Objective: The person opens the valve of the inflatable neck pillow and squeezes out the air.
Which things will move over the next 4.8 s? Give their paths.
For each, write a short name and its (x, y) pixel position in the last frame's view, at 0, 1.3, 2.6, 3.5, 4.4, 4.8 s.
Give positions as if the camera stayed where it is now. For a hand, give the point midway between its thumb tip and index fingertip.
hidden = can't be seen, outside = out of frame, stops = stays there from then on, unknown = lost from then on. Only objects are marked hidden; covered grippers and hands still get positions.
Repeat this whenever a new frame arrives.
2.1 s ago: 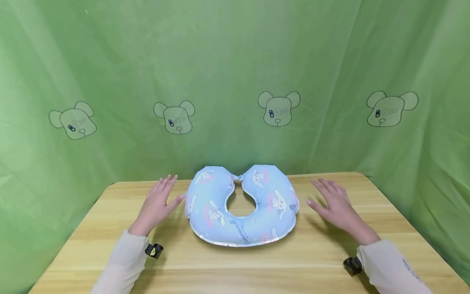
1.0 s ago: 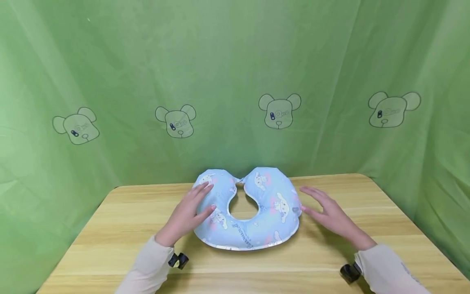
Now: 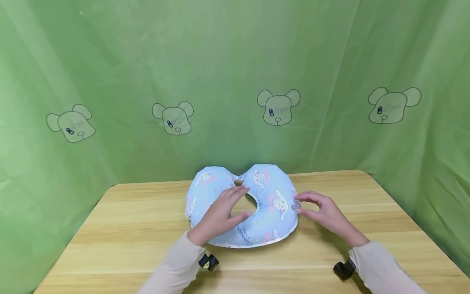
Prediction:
light blue inflatable neck pillow: (245, 230) (234, 224) (234, 224) stops
left hand: (261, 200) (301, 199) (303, 206) (299, 208) stops

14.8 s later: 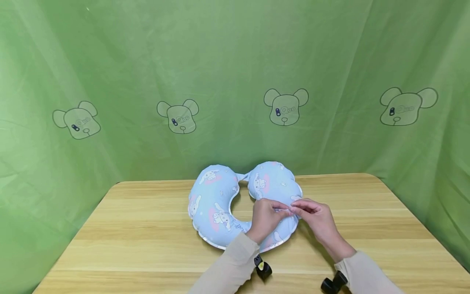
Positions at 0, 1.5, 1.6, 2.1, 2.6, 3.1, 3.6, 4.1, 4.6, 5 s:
left hand: (301, 208) (302, 209) (302, 209) (302, 210) (301, 209) (299, 210) (296, 214) (295, 216) stops
right hand: (302, 205) (303, 205) (303, 205) (303, 205) (301, 211) (301, 213) (300, 217) stops

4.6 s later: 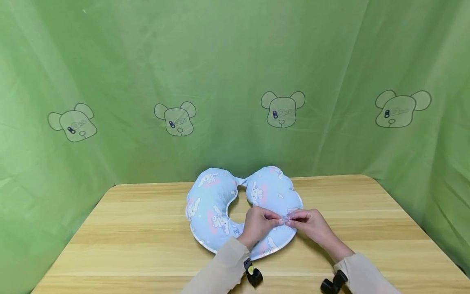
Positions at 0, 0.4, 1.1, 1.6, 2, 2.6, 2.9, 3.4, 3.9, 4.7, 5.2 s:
light blue inflatable neck pillow: (233, 233) (233, 232) (233, 233) (233, 233) (232, 232) (242, 235) stops
left hand: (293, 219) (293, 219) (293, 220) (292, 218) (290, 216) (258, 196) (231, 186) (221, 183) (224, 195) (228, 207) (230, 209)

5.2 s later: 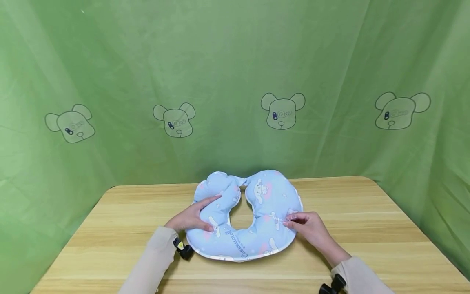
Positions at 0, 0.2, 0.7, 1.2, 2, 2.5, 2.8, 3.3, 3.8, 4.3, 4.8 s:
left hand: (229, 211) (230, 212) (230, 212) (230, 215) (231, 218) stops

